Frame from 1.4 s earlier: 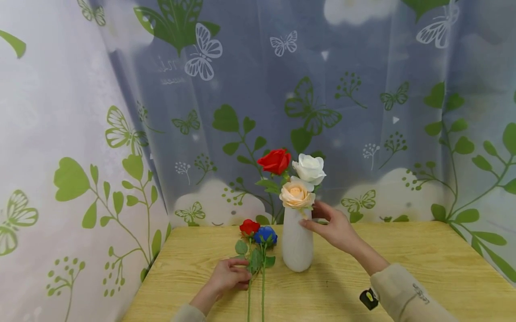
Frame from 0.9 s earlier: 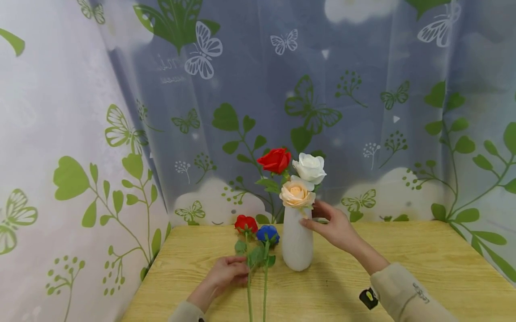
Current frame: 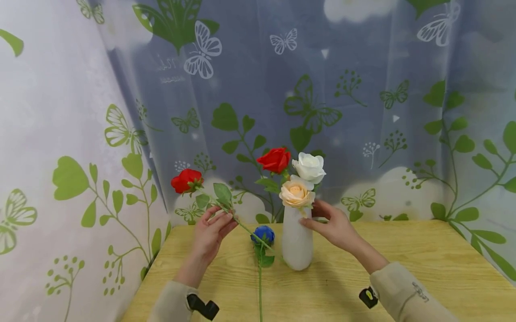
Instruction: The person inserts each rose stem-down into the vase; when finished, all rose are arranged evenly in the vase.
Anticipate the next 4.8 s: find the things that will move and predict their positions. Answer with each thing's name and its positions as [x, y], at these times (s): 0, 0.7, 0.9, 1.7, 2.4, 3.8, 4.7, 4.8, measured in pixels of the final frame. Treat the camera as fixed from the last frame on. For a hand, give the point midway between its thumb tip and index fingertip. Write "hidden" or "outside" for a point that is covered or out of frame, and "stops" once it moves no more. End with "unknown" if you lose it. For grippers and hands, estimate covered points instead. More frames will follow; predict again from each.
red rose: [187, 182] [167, 180] [160, 173] [160, 150] [217, 135] [259, 144] [267, 139] [265, 143]
left hand: [229, 210] [230, 189] [228, 183] [239, 171] [269, 178] [283, 189] [281, 173] [281, 176]

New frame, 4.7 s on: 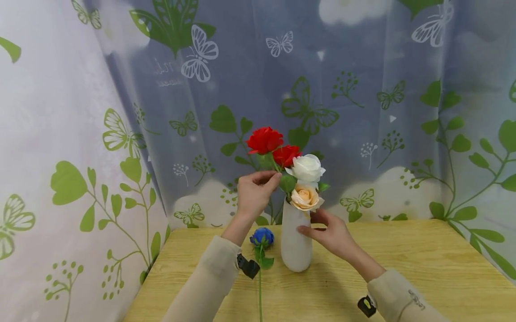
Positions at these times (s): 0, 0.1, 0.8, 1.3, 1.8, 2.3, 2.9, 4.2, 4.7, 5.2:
red rose: [264, 141] [263, 145] [276, 166] stops
blue rose: [262, 239] [262, 239] [262, 239] [262, 239] [262, 239] [262, 239] [262, 239] [263, 238] [257, 234] [248, 209]
left hand: [279, 174] [280, 177] [288, 194] [284, 197] [265, 214] [259, 242] [259, 263] [264, 265] [260, 257] [254, 235]

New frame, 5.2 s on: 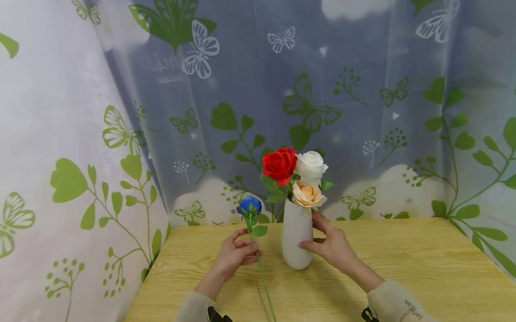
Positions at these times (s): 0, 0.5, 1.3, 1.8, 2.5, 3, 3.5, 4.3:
blue rose: [249, 207] [212, 171] [177, 163] [165, 156] [194, 137] [203, 129] [217, 115] [264, 152]
left hand: [255, 232] [237, 199] [222, 176] [220, 169] [246, 169] [253, 167] [260, 159] [285, 193]

